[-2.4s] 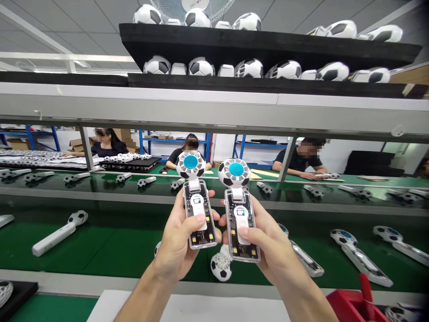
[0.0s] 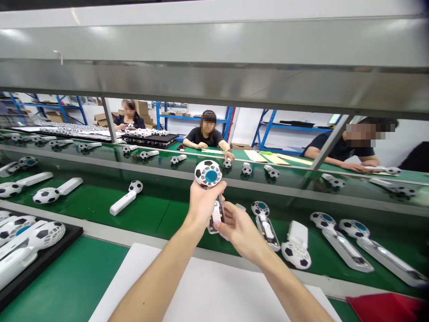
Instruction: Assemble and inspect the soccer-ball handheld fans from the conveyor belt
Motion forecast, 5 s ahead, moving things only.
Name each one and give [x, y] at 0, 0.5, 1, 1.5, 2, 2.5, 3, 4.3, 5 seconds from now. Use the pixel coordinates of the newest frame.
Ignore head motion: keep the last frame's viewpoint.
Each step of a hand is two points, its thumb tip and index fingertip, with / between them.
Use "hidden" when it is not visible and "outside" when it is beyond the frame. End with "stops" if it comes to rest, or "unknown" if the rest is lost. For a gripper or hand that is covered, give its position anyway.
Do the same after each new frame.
soccer-ball handheld fan: [212, 195] [211, 199] [206, 208] [221, 224] stops
soccer-ball handheld fan: [240, 208] [240, 208] [249, 225] [255, 212] [236, 185] [223, 171] [209, 159] [247, 156] [246, 169]
soccer-ball handheld fan: [296, 244] [296, 244] [296, 244] [296, 244] [296, 244] [358, 229] [259, 122] hidden hidden
left hand: [227, 182]/[217, 184] [224, 186]/[217, 189] [214, 198]/[209, 197] [242, 227]/[236, 203] [245, 184]/[237, 187] [233, 185]/[233, 167] [223, 177]/[218, 152] [253, 194]/[229, 154] [258, 193]/[243, 164]
right hand: [210, 223]/[209, 209] [210, 222]/[207, 212] [235, 243]/[233, 225] [264, 199]/[252, 196] unknown

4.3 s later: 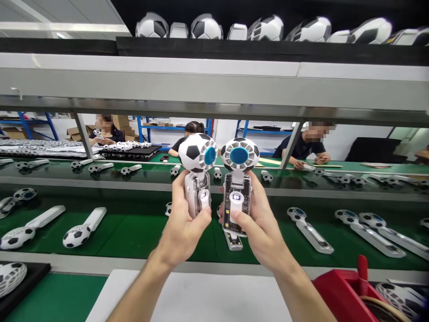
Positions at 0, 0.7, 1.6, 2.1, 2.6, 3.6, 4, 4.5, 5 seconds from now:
soccer-ball handheld fan: [198, 177] [197, 189] [194, 203] [150, 217] [166, 208] [182, 217] [186, 221] [192, 231] [192, 231]
soccer-ball handheld fan: [238, 186] [232, 192] [244, 219] [230, 222] [226, 222] [237, 231] stops
soccer-ball handheld fan: [169, 210] [169, 210] [169, 210] [169, 210] [169, 210] [169, 210] [169, 210] [230, 224] [224, 218]
soccer-ball handheld fan: [84, 227] [84, 227] [84, 227] [84, 227] [84, 227] [84, 227] [84, 227] [84, 227] [164, 234]
left hand: [214, 205]/[194, 171] [213, 204]/[206, 179] [206, 190]/[197, 186] [168, 187]/[164, 191] [193, 193]/[187, 195] [196, 201]/[194, 204] [196, 206]/[195, 208] [185, 210]/[181, 212] [173, 212]/[166, 206]
right hand: [233, 205]/[245, 170] [231, 205]/[238, 171] [235, 201]/[234, 199] unknown

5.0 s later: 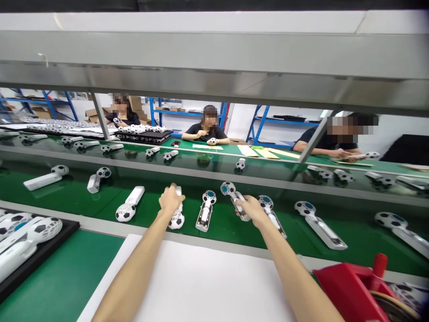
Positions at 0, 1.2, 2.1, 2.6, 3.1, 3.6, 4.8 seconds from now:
soccer-ball handheld fan: [235, 200] [252, 180] [263, 177] [268, 179] [270, 178] stops
soccer-ball handheld fan: [176, 207] [206, 178] [199, 164] [218, 169] [217, 167] [217, 166] [219, 174]
left hand: [183, 193]/[177, 187] [201, 176]/[200, 176] [203, 160]/[197, 153] [212, 175]/[210, 162] [215, 180]/[217, 160] [219, 193]/[225, 163] [214, 180]/[236, 167]
right hand: [234, 196]/[234, 197] [247, 176]/[239, 181] [253, 203]/[245, 169] [261, 190]/[247, 171] [261, 187]/[249, 169] [263, 188]/[247, 172] [260, 196]/[247, 168]

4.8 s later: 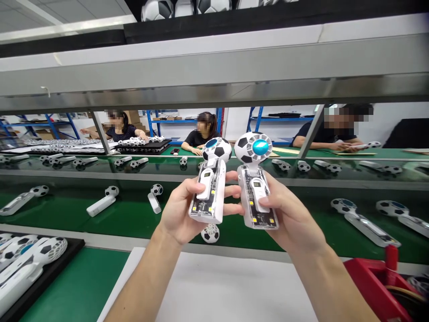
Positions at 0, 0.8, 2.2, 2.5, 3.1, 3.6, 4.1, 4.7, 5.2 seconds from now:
soccer-ball handheld fan: [255, 181] [235, 196] [210, 188] [205, 183] [227, 195] [249, 179] [260, 174] [258, 178] [264, 177]
soccer-ball handheld fan: [210, 181] [203, 192] [205, 205] [210, 205] [196, 199] [205, 200] [206, 185] [216, 178] [213, 176]
left hand: [208, 186]/[229, 172] [229, 185]/[219, 184] [230, 217]/[224, 207] [228, 220]/[222, 212] [220, 198]/[218, 195] [203, 188]/[205, 188] [209, 188]/[211, 181] [226, 191]/[225, 173] [224, 190]/[220, 171]
right hand: [255, 197]/[241, 171] [232, 188]/[234, 194] [216, 219]/[209, 210] [211, 222]/[210, 212] [229, 197]/[221, 195] [248, 195]/[246, 182] [258, 195]/[255, 174] [254, 200]/[249, 172] [260, 192]/[250, 174]

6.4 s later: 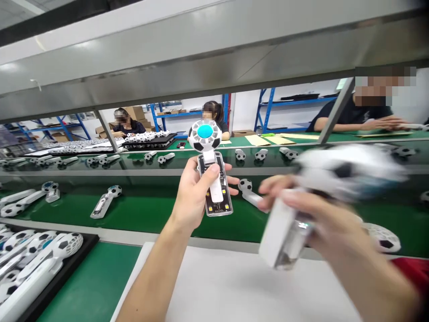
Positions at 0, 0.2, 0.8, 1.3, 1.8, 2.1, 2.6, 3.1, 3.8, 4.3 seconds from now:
soccer-ball handheld fan: [211, 168] [208, 177] [217, 185] [219, 179] [214, 181] [207, 176] [192, 169] [186, 169] [202, 181] [209, 187]
left hand: [224, 162]/[214, 162] [227, 168]/[214, 165] [236, 177]/[226, 179] [238, 179]/[227, 177] [234, 176]/[222, 178] [225, 173]/[213, 173] [207, 162]/[202, 170] [205, 163]/[200, 173] unknown

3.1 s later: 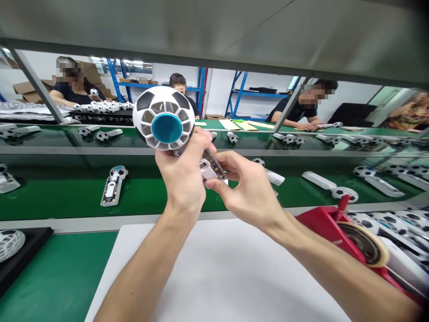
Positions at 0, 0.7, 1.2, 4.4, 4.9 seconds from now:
soccer-ball handheld fan: [181, 139] [191, 157] [194, 164] hidden hidden
soccer-ball handheld fan: [330, 187] [330, 187] hidden [264, 266] [264, 266]
soccer-ball handheld fan: [269, 174] [269, 174] [269, 174] [280, 229] [282, 228]

